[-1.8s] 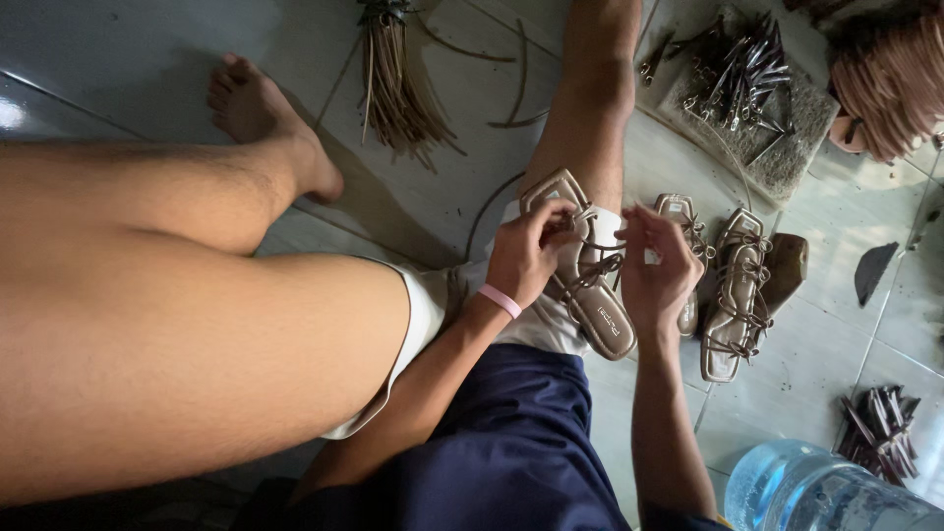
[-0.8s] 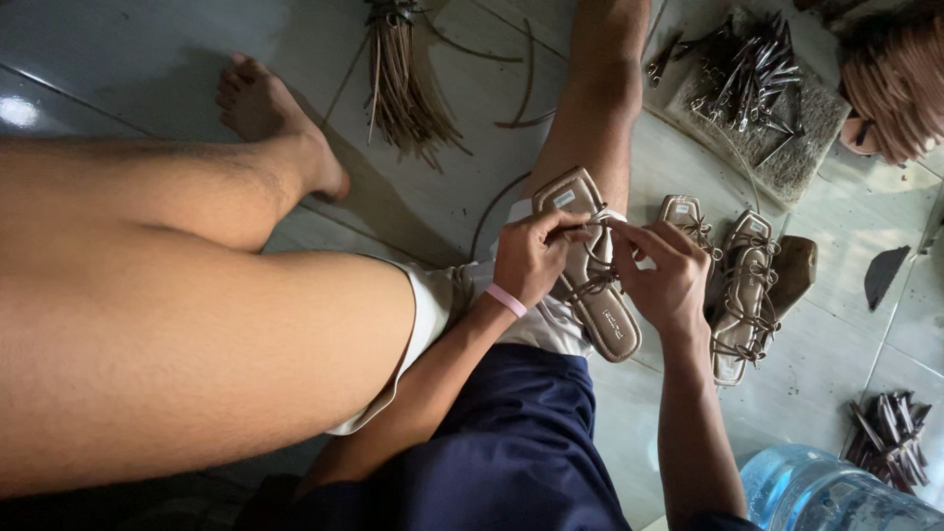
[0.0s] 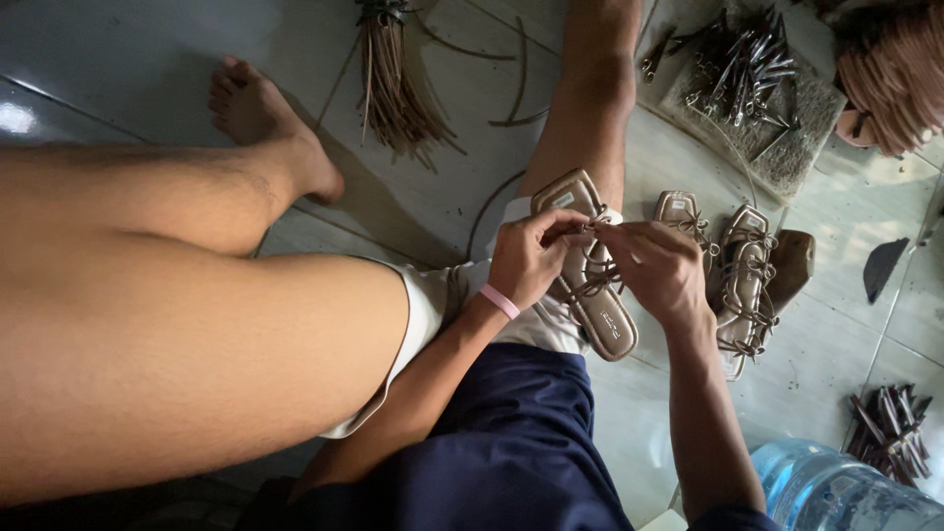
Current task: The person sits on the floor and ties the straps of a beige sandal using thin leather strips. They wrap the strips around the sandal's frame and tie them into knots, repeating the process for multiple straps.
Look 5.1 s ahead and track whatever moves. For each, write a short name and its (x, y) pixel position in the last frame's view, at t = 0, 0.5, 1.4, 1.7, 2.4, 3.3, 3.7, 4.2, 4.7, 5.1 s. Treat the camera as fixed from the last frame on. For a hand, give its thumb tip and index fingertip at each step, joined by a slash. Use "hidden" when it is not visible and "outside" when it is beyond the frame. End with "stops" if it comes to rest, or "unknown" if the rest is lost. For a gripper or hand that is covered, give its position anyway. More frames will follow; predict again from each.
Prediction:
beige strappy sandal: (586, 267) (586, 269) (587, 269) (587, 270) (586, 273) (582, 301) (569, 318) (587, 272) (562, 237) (560, 235)
thin leather strip: (592, 226) (593, 227) (592, 234) (592, 237) (599, 230) (565, 280) (544, 317) (546, 294) (545, 304) (539, 300)
left hand: (580, 234)/(588, 219) (578, 241)/(589, 215) (584, 242)/(578, 208) (585, 247)/(576, 212) (580, 242)/(581, 221) (554, 289)/(563, 283) (531, 321)/(542, 312) (527, 294)/(535, 296) (532, 314)/(543, 307) (526, 300)/(529, 289)
right hand: (607, 232)/(601, 223) (608, 239)/(604, 234) (600, 234)/(605, 226) (613, 240)/(608, 231) (618, 234)/(622, 223) (587, 271)/(568, 258) (580, 313)/(550, 296) (587, 311)/(593, 289) (558, 311)/(562, 300) (560, 316)/(556, 304)

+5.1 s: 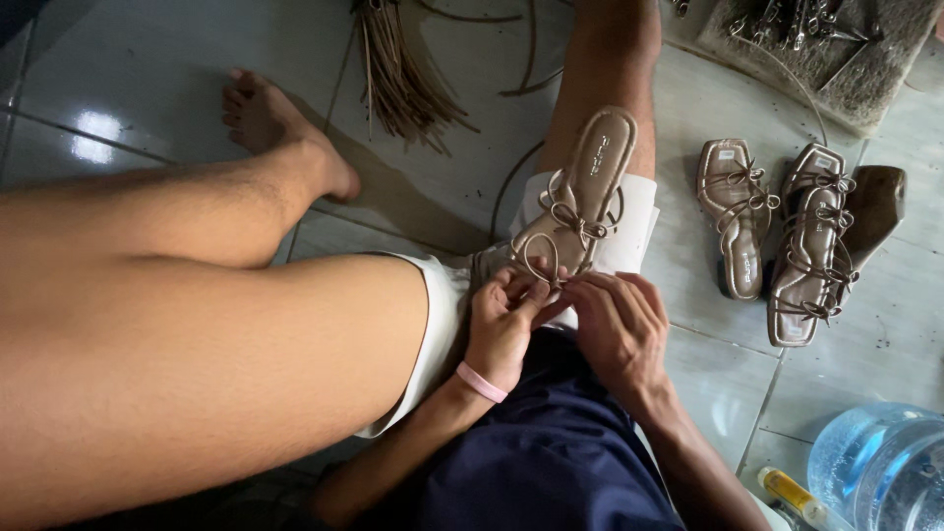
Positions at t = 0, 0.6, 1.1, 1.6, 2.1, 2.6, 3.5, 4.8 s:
beige strappy sandal: (575, 209) (586, 220) stops
thin leather strip: (556, 282) (581, 294) (609, 289) (604, 288) (602, 300) (590, 302) (583, 299) (579, 289)
left hand: (544, 282)/(547, 269) (560, 307)/(563, 286) (556, 295)/(575, 264) (566, 295)/(576, 277) (564, 296)/(582, 280) (560, 297)/(579, 284) (559, 295)/(577, 281) (561, 296)/(565, 274)
right hand: (578, 298)/(571, 286) (627, 306)/(630, 304) (639, 297)/(648, 278) (621, 291)/(628, 269) (631, 291)/(645, 261) (610, 305)/(609, 293) (597, 298)/(594, 289) (598, 295)/(596, 276)

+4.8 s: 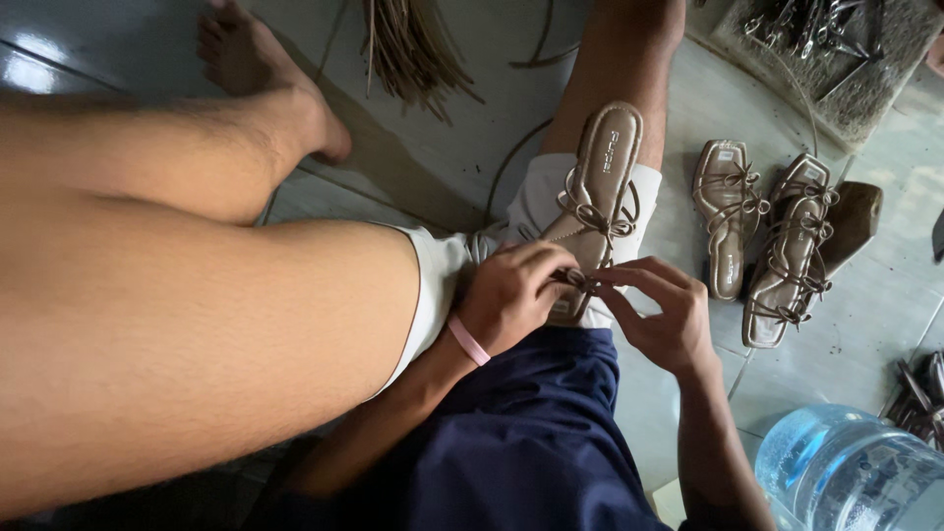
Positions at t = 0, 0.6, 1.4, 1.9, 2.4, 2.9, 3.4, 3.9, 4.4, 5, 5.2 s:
beige strappy sandal: (593, 214) (592, 221) (609, 253) (595, 300) (596, 288) (649, 273) (661, 254) (656, 251) stops
thin leather strip: (581, 280) (581, 278) (585, 290) (569, 274) (579, 272) (622, 262) (690, 246) (699, 266) (696, 250) stops
left hand: (562, 286)/(568, 265) (560, 285)/(563, 277) (566, 273)/(575, 258) (573, 330)/(551, 277) (587, 310)/(568, 275) (628, 261)/(669, 222) (661, 248)/(674, 206) (675, 279)/(666, 252) (699, 271)/(668, 231) (705, 289)/(670, 244) (705, 288)/(671, 243)
right hand: (598, 288)/(601, 269) (604, 282)/(582, 261) (588, 309)/(594, 281) (567, 324)/(573, 294) (595, 361)/(583, 330) (694, 250)/(706, 232) (714, 253)/(725, 240) (737, 257)/(733, 260) (742, 232)/(740, 224) (710, 251)/(714, 243) (722, 245)/(723, 242)

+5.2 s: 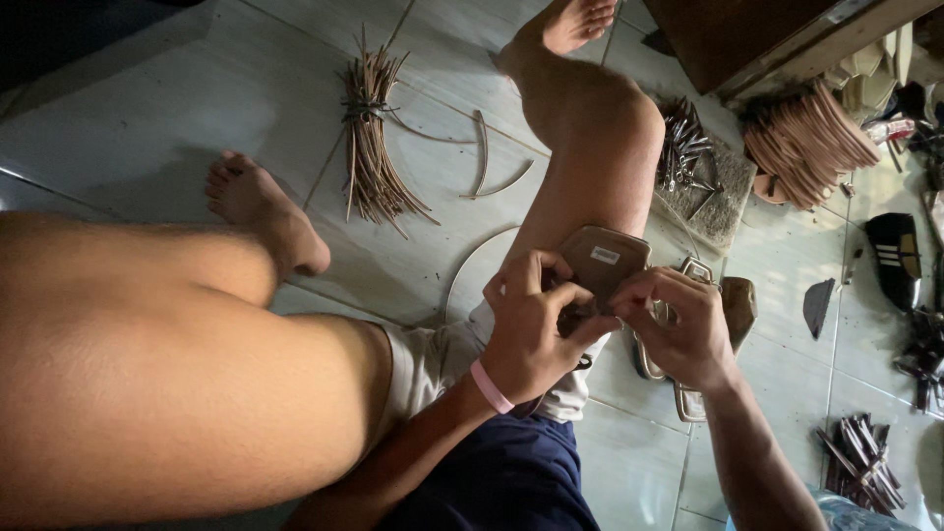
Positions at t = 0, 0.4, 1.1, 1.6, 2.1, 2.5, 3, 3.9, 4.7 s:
beige strappy sandal: (575, 314) (573, 315) (565, 311) (565, 310) (561, 308) (557, 311) (557, 311) (547, 309) (544, 306)
thin leather strip: (602, 307) (601, 304) (598, 299) (600, 302) (591, 299) (591, 302) (591, 299) (560, 283) (563, 280)
left hand: (617, 333)/(588, 305) (613, 332)/(586, 307) (598, 301)/(577, 289) (593, 294)/(572, 291) (568, 298)/(579, 267) (585, 328)/(594, 280) (579, 316)/(586, 275) (552, 284)/(556, 279) (560, 276)/(556, 267)
right hand: (623, 304)/(623, 301) (621, 300)/(614, 297) (602, 311)/(615, 305) (609, 318)/(608, 310) (615, 323)/(622, 306) (595, 309)/(607, 301) (603, 308)/(607, 304) (563, 292)/(570, 279) (558, 297)/(569, 269)

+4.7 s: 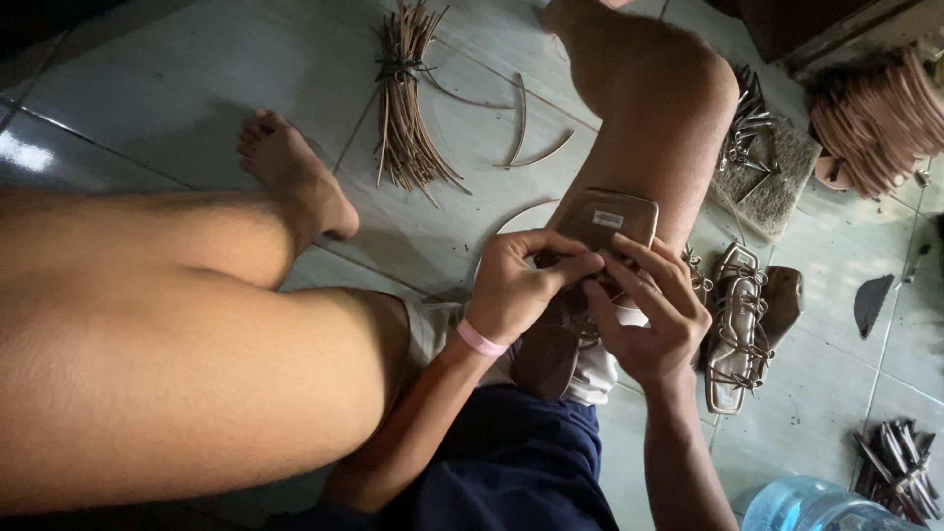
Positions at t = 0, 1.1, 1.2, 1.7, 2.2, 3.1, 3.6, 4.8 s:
thin leather strip: (602, 268) (582, 258) (583, 257) (591, 258) (585, 258) (585, 250) (579, 252) (602, 266)
left hand: (600, 265)/(596, 254) (576, 246)/(572, 253) (578, 244)/(573, 249) (588, 248)/(581, 240) (576, 243)/(572, 250) (582, 235)/(574, 253) (576, 236)/(570, 253) (573, 276)/(594, 247)
right hand: (594, 285)/(610, 258) (588, 262)/(598, 257) (590, 267)/(598, 259) (583, 265)/(598, 252) (583, 265)/(593, 264) (580, 257)/(592, 253) (581, 263)/(594, 264) (613, 274)/(613, 276)

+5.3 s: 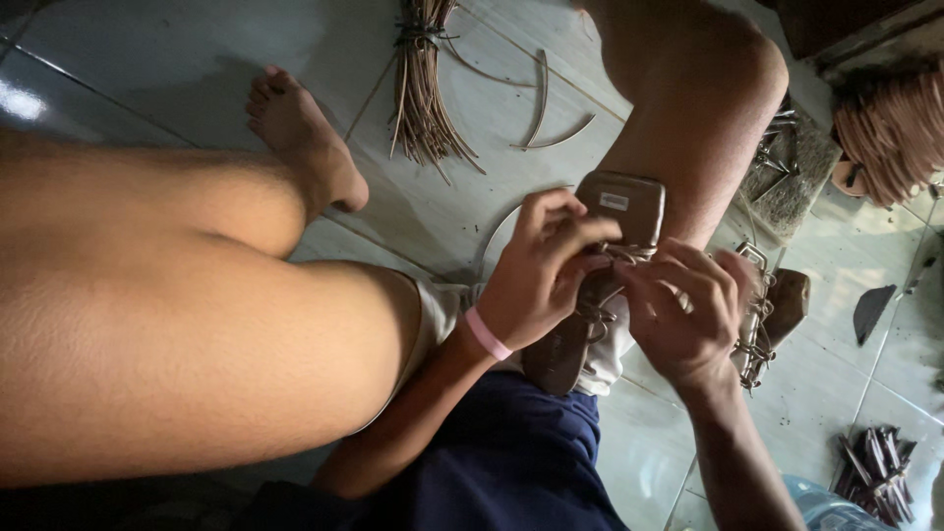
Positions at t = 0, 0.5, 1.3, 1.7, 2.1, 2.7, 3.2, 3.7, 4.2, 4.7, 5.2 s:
left hand: (599, 258)/(611, 218) (589, 265)/(588, 235) (613, 272)/(597, 267) (624, 265)/(598, 260) (612, 265)/(600, 263) (586, 292)/(612, 242) (582, 280)/(596, 251) (591, 293)/(600, 252) (591, 291)/(597, 255) (590, 287)/(598, 252) (590, 298)/(606, 250)
right hand: (634, 270)/(632, 277) (643, 258)/(633, 241) (634, 256)/(627, 239) (631, 247)/(631, 238) (637, 245)/(634, 235) (640, 281)/(647, 275) (631, 275)/(630, 265) (635, 283)/(622, 279) (643, 281)/(625, 280) (643, 272)/(621, 280) (643, 282)/(625, 275)

